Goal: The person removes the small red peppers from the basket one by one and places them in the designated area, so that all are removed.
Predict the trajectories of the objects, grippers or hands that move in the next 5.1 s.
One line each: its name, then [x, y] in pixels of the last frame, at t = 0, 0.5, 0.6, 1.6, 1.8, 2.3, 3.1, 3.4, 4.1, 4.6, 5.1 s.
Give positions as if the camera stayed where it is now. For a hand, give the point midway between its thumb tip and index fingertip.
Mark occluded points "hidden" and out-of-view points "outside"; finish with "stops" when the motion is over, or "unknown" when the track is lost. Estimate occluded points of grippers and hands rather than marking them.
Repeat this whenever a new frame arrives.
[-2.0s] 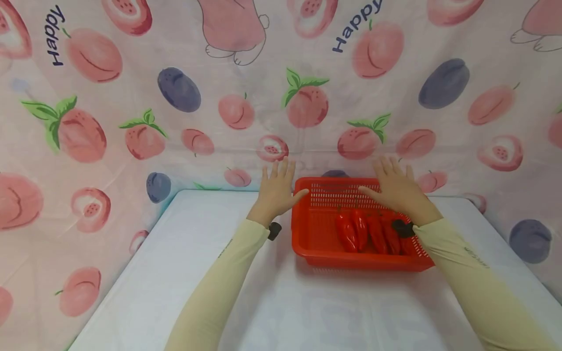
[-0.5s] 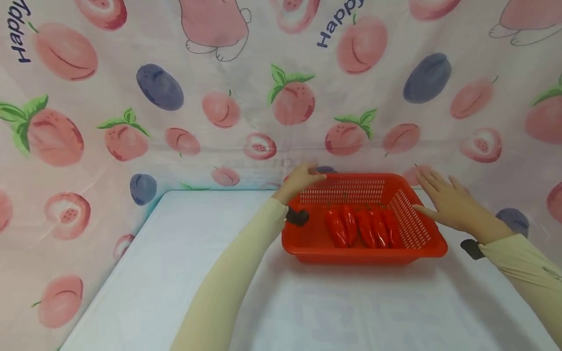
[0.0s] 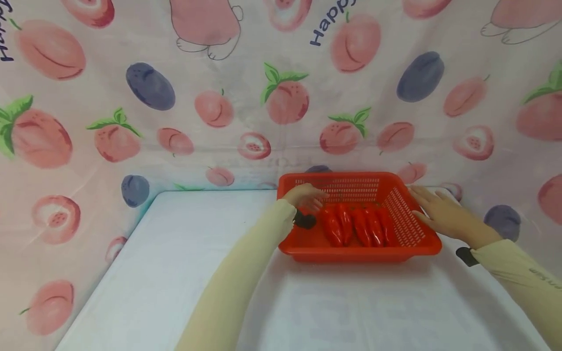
small red pepper: [331, 226] [331, 226] [331, 226] [333, 228] [334, 228] [336, 227] [337, 228] [337, 225] [328, 199] [303, 187] [268, 188]
left hand: [327, 196] [328, 208] [326, 209] [330, 221] [332, 222] [333, 221] [336, 221] [336, 215] [327, 189] [304, 180] [270, 179]

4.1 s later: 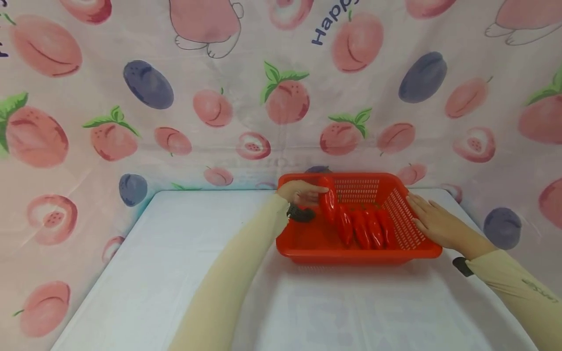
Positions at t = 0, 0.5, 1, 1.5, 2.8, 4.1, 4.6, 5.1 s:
small red pepper: [328, 200] [302, 188] [267, 189] [250, 203] [253, 216] stops
left hand: [327, 190] [304, 180] [269, 180] [252, 196] [252, 210] [249, 210] [246, 210] [243, 210]

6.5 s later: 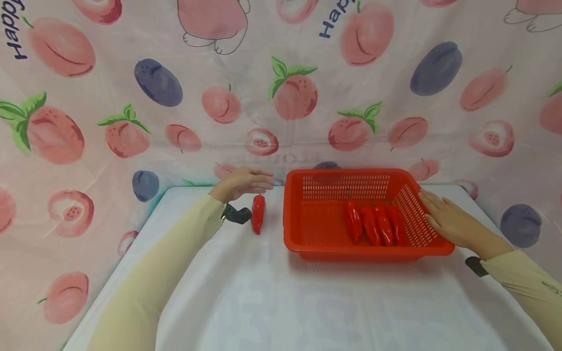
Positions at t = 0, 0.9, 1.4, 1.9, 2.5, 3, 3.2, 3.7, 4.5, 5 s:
left hand: [274, 177] [328, 184] [343, 193] [346, 203] [346, 208] [349, 211] [349, 211] [351, 214] stops

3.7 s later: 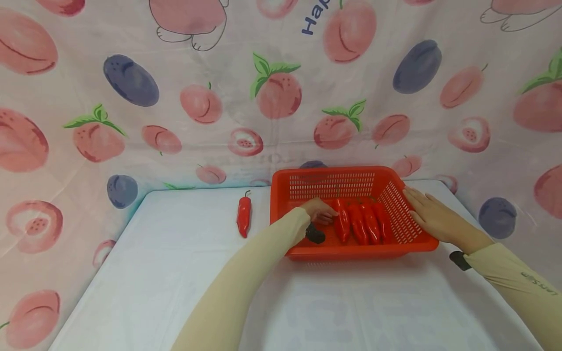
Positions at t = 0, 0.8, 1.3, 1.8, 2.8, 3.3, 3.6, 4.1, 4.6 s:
small red pepper: [342, 219] [342, 218] [342, 218] [340, 213] [336, 190] [324, 181] [313, 183] [291, 186] [257, 190]
left hand: [338, 213] [340, 212] [342, 212] [339, 206] [332, 182] [320, 175] [310, 175] [288, 179] [257, 182]

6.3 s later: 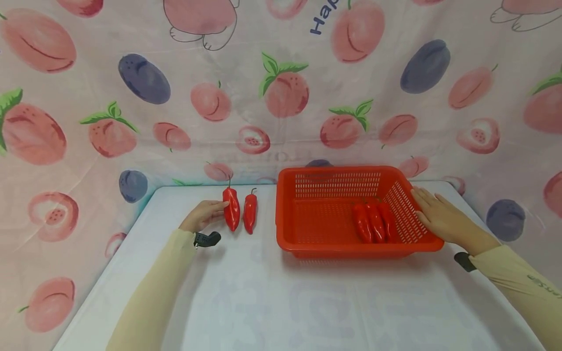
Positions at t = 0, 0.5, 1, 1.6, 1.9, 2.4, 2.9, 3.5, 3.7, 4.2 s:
left hand: [230, 204] [232, 207] [231, 208] [231, 208] [231, 208] [230, 210] [230, 208] [220, 198] [220, 192] [232, 176]

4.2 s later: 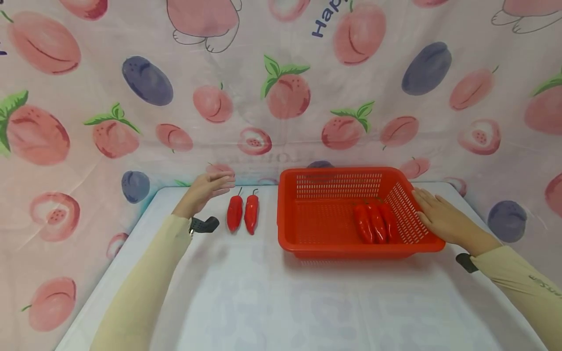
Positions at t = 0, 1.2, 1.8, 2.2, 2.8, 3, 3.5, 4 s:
left hand: [234, 177] [324, 175] [346, 188] [352, 197] [356, 205] [358, 210] [365, 216] [364, 218]

